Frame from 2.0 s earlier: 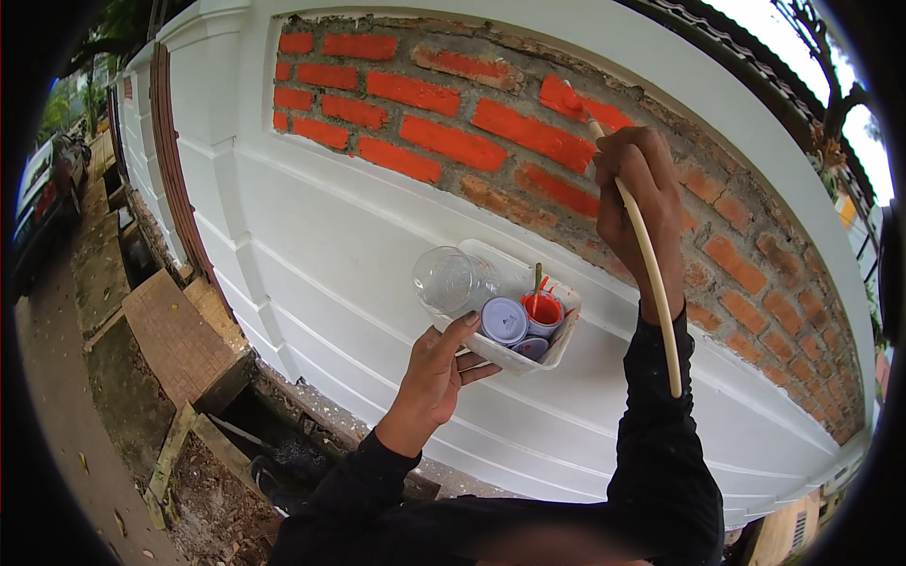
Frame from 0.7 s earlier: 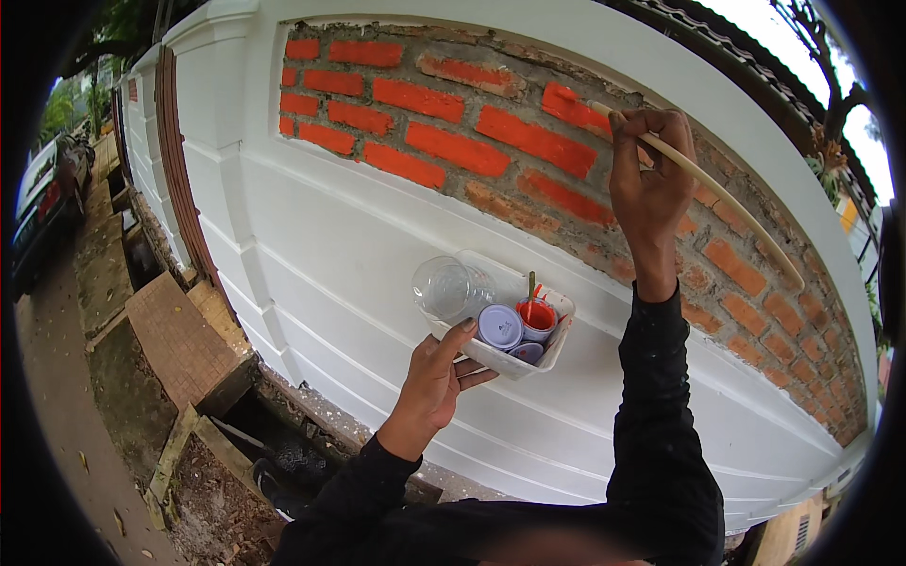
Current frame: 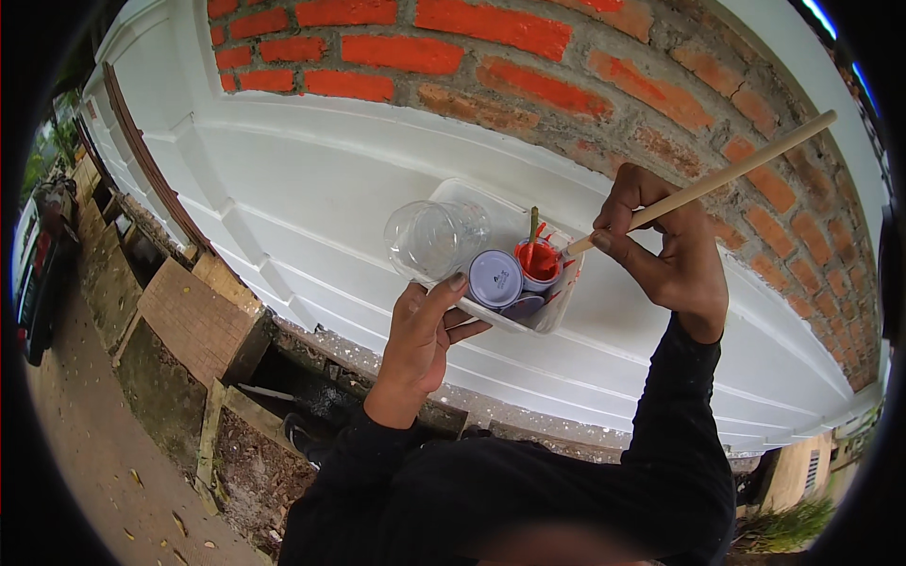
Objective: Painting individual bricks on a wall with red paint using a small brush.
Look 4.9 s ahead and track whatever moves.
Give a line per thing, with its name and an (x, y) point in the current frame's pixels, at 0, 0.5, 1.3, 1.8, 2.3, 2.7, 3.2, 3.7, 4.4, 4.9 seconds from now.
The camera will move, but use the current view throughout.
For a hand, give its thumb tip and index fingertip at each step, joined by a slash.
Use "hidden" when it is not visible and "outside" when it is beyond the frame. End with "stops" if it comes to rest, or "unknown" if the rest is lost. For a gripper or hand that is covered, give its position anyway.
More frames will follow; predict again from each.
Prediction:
long wooden paintbrush: (677, 200) (703, 201) (718, 149) (708, 127) (683, 101) (704, 94) (735, 133) (700, 146) (711, 167) (749, 187)
white plastic tray with paint cans and clear cup: (494, 259) (491, 225) (470, 123) (464, 145) (434, 214) (449, 220) (461, 228) (469, 240) (481, 241) (484, 245)
left hand: (457, 276)/(462, 268) (444, 236)/(461, 233) (423, 112)/(444, 123) (416, 147)/(434, 146) (389, 227)/(415, 222) (404, 233)/(431, 232) (419, 241)/(441, 238) (429, 252)/(450, 248) (440, 252)/(460, 250) (442, 257)/(461, 255)
right hand: (601, 236)/(620, 231) (667, 201)/(695, 205) (655, 101)/(685, 110) (642, 49)/(660, 57) (602, 22)/(618, 27) (624, 16)/(639, 23) (661, 43)/(678, 57) (661, 76)/(664, 89) (670, 104)/(689, 132) (701, 102)/(714, 129)

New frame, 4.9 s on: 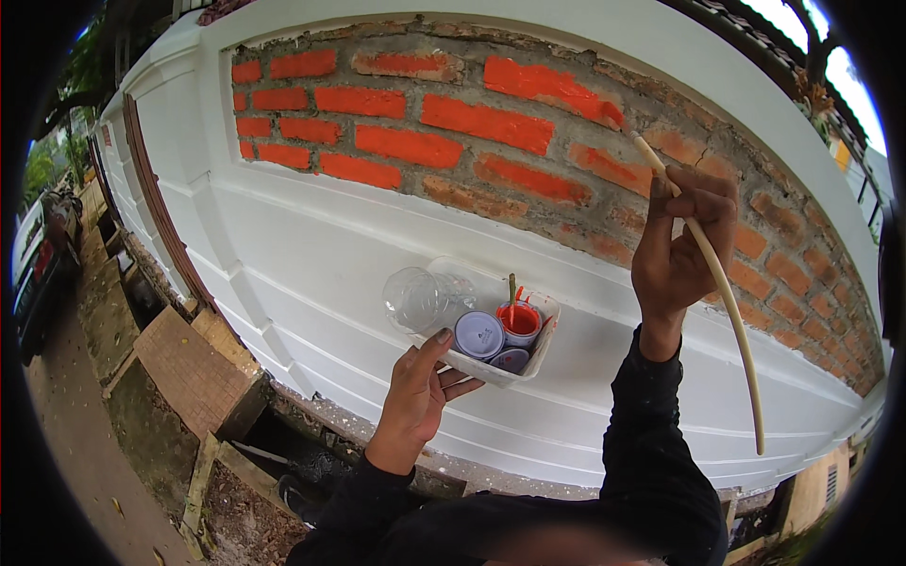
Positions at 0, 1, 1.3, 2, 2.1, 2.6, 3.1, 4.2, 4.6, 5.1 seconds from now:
long wooden paintbrush: (705, 246) (708, 210) (714, 212) (700, 229) (709, 234) (696, 233) (702, 239) (605, 370) (596, 416) (579, 413)
white plastic tray with paint cans and clear cup: (480, 321) (481, 328) (485, 327) (487, 325) (487, 324) (489, 327) (487, 327) (485, 403) (449, 407) (446, 399)
left hand: (443, 332)/(459, 330) (445, 339)/(462, 338) (449, 337)/(465, 336) (452, 334)/(469, 332) (451, 335)/(467, 333) (455, 335)/(469, 333) (453, 335)/(469, 335) (459, 418)/(466, 406) (424, 417)/(437, 407) (419, 412)/(426, 394)
right hand: (659, 180)/(670, 202) (651, 148)/(664, 163) (651, 146)/(662, 160) (653, 167)/(663, 183) (655, 165)/(667, 188) (640, 163)/(657, 189) (647, 171)/(662, 193) (620, 386)/(632, 408) (572, 412)/(596, 409) (516, 414)/(536, 405)

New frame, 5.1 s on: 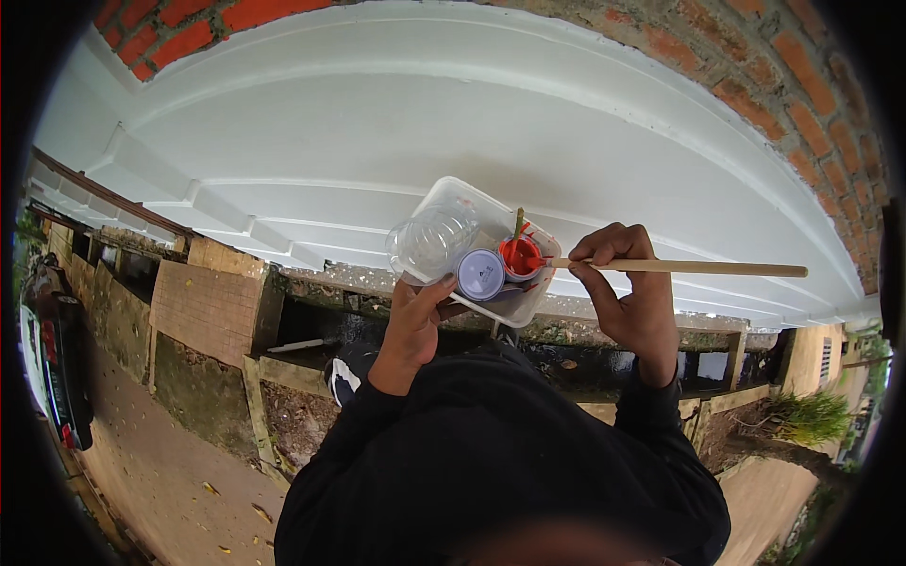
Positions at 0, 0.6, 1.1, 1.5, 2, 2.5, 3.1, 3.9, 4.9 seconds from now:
long wooden paintbrush: (655, 266) (635, 241) (621, 203) (633, 151) (817, 49) (793, 36) (772, 35) (792, 66) (762, 74)
white plastic tray with paint cans and clear cup: (478, 250) (457, 233) (453, 187) (467, 149) (495, 143) (488, 171) (476, 176) stops
left hand: (451, 277)/(452, 248) (430, 255)/(432, 228) (403, 209)/(437, 204) (405, 169)/(445, 169) (430, 163)/(465, 161) (424, 192)/(462, 183) (415, 200)/(450, 195) (425, 204)/(450, 198) (429, 199)/(454, 192)
right hand: (576, 267)/(603, 256) (561, 242)/(582, 235) (639, 196)/(644, 201) (662, 169)/(671, 165) (813, 47)/(834, 75) outside outside outside outside/(747, 11)

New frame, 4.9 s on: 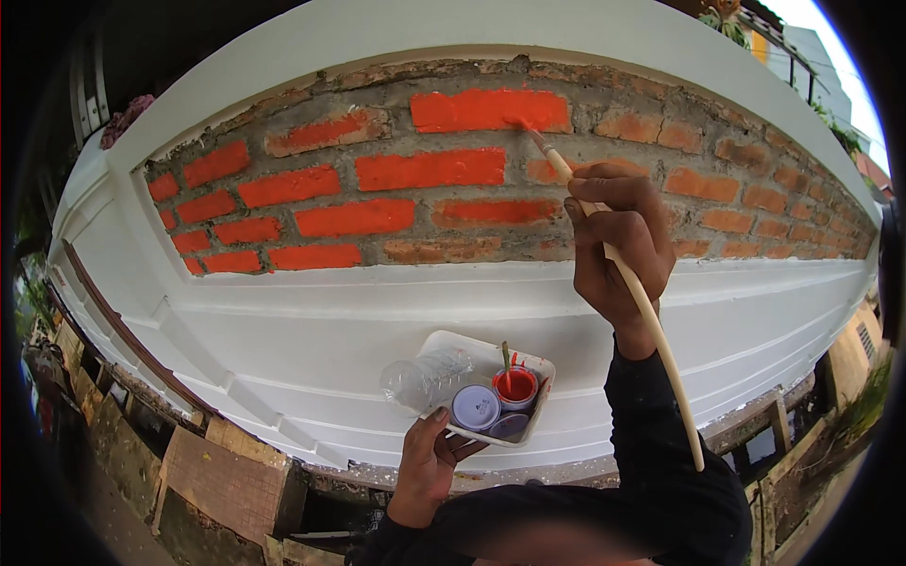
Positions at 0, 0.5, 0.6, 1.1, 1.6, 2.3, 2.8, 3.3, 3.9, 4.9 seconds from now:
long wooden paintbrush: (623, 267) (640, 268) (635, 266) (647, 261) (621, 267) (661, 263) (671, 262) (645, 272) (660, 263) (671, 263)
right hand: (581, 204)/(603, 229) (587, 212)/(613, 241) (582, 201)/(604, 227) (594, 209)/(616, 234) (558, 202)/(588, 230) (610, 206)/(632, 240) (611, 204)/(635, 234) (595, 216)/(615, 243) (609, 206)/(633, 233) (614, 188)/(634, 212)

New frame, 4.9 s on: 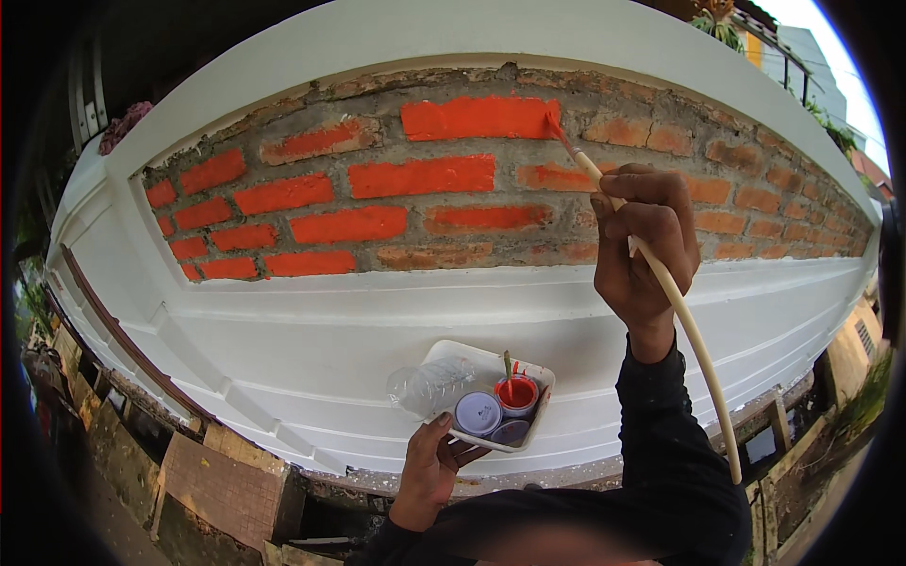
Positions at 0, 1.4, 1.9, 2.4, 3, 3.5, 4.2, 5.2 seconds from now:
long wooden paintbrush: (655, 265) (562, 245) (662, 268) (643, 274) (641, 269) (620, 281) (649, 255) (682, 162)
right hand: (596, 191)/(616, 214) (493, 181)/(520, 206) (628, 223)/(646, 250) (602, 212)/(622, 239) (593, 213)/(613, 243) (570, 237)/(593, 262) (593, 204)/(616, 228) (637, 137)/(664, 147)

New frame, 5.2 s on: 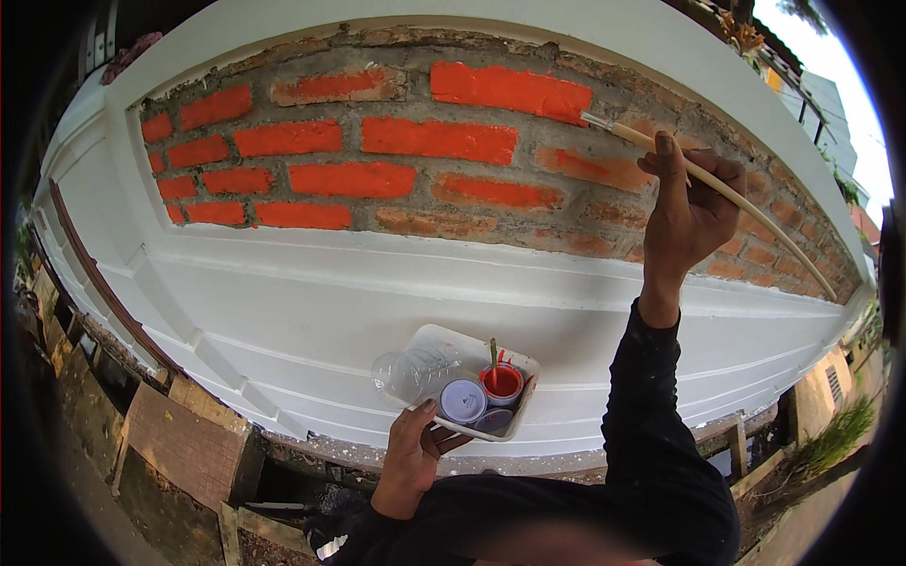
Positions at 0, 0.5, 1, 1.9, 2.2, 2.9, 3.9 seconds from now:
long wooden paintbrush: (704, 175) (691, 206) (703, 245) (626, 294) (596, 290) (681, 302) (701, 319)
right hand: (664, 142)/(688, 157) (648, 163)/(672, 179) (677, 211)/(704, 231) (603, 220)/(622, 239) (558, 212)/(580, 229) (653, 235)/(673, 254) (680, 273)/(696, 288)

